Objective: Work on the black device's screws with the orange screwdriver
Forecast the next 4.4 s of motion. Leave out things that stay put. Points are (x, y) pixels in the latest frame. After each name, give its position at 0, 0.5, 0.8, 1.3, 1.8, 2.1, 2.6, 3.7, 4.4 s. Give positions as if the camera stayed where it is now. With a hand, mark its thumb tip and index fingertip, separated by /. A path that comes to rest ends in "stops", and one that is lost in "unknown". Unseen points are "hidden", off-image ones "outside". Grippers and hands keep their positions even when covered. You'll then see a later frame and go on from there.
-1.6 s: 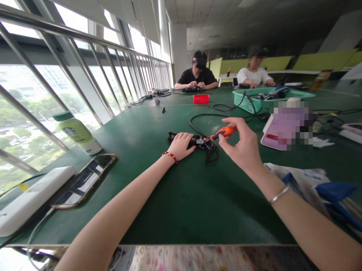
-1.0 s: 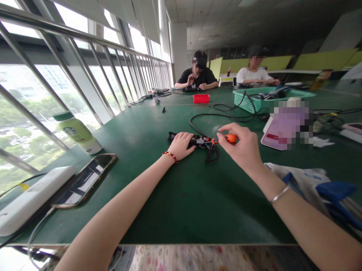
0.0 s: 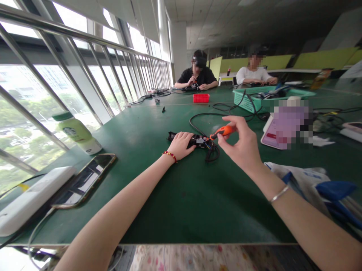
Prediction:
orange screwdriver: (223, 132) (223, 135) (222, 132) (222, 134) (223, 140) (222, 133) (223, 141) (221, 133) (222, 134)
right hand: (219, 137)/(221, 123) (219, 136)/(219, 128) (219, 136)/(219, 123) (218, 137)/(219, 127) (217, 136)/(218, 132) (218, 137)/(218, 126) (217, 137)/(218, 132) (219, 138)/(218, 125) (220, 136)/(220, 125)

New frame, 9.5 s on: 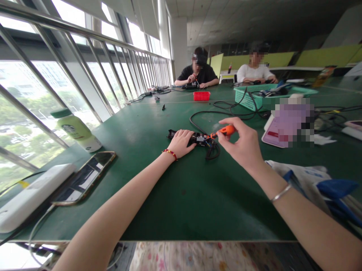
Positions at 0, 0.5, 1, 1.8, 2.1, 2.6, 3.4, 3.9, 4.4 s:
left hand: (196, 144)/(195, 134) (195, 144)/(192, 124) unknown

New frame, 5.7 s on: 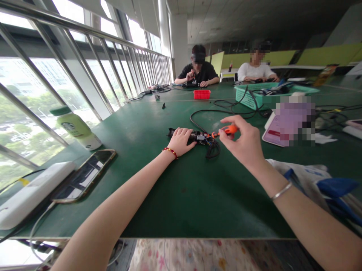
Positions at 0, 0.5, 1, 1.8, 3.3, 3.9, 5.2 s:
orange screwdriver: (225, 132) (226, 136) (225, 132) (224, 130) (207, 148) (203, 153) (210, 141)
black corded device: (190, 135) (190, 136) (190, 136) (190, 136) (170, 135) (128, 132) (186, 135)
right hand: (221, 132)/(221, 125) (221, 132)/(220, 128) (222, 132)/(221, 124) (222, 131)/(222, 119) (205, 153)/(200, 149) (203, 160)/(197, 153) (209, 141)/(209, 140)

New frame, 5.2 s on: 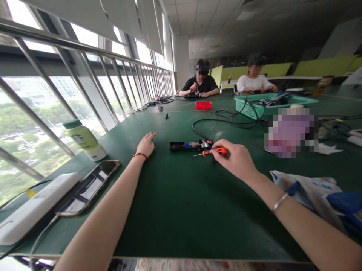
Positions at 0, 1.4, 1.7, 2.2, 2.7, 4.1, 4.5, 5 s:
orange screwdriver: (214, 152) (231, 141) (232, 141) (226, 146) (227, 145) (226, 147) (229, 141) (227, 144)
left hand: (153, 142)/(158, 133) (200, 146)/(202, 146) (197, 145)/(198, 145) (195, 146)/(197, 146) (195, 148)/(196, 149) (201, 150)/(202, 151) (197, 152)/(196, 138) (193, 154)/(188, 143)
right hand: (213, 152)/(213, 151) (227, 138)/(228, 142) (230, 136)/(228, 142) (224, 140)/(222, 146) (223, 141)/(222, 147) (223, 143)/(222, 147) (229, 138)/(226, 140) (229, 140)/(225, 143)

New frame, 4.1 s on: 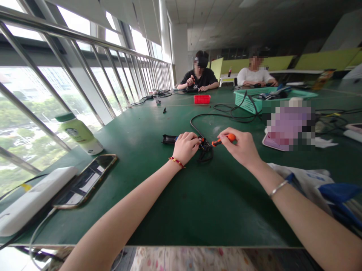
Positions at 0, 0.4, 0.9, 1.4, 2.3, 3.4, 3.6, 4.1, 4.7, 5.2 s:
left hand: (198, 144)/(200, 145) (194, 146)/(193, 132) (190, 148)/(186, 137) (191, 148)/(185, 138) (190, 148)/(185, 138) (191, 148)/(185, 138) (191, 148)/(185, 138) (191, 148)/(186, 138) stops
right hand: (220, 136)/(219, 140) (226, 131)/(223, 134) (225, 133)/(222, 136) (224, 131)/(221, 137) (223, 137)/(226, 128) (223, 137)/(224, 126) (222, 138)/(223, 129) (222, 136)/(223, 132) (224, 137)/(225, 127) (224, 138)/(225, 124)

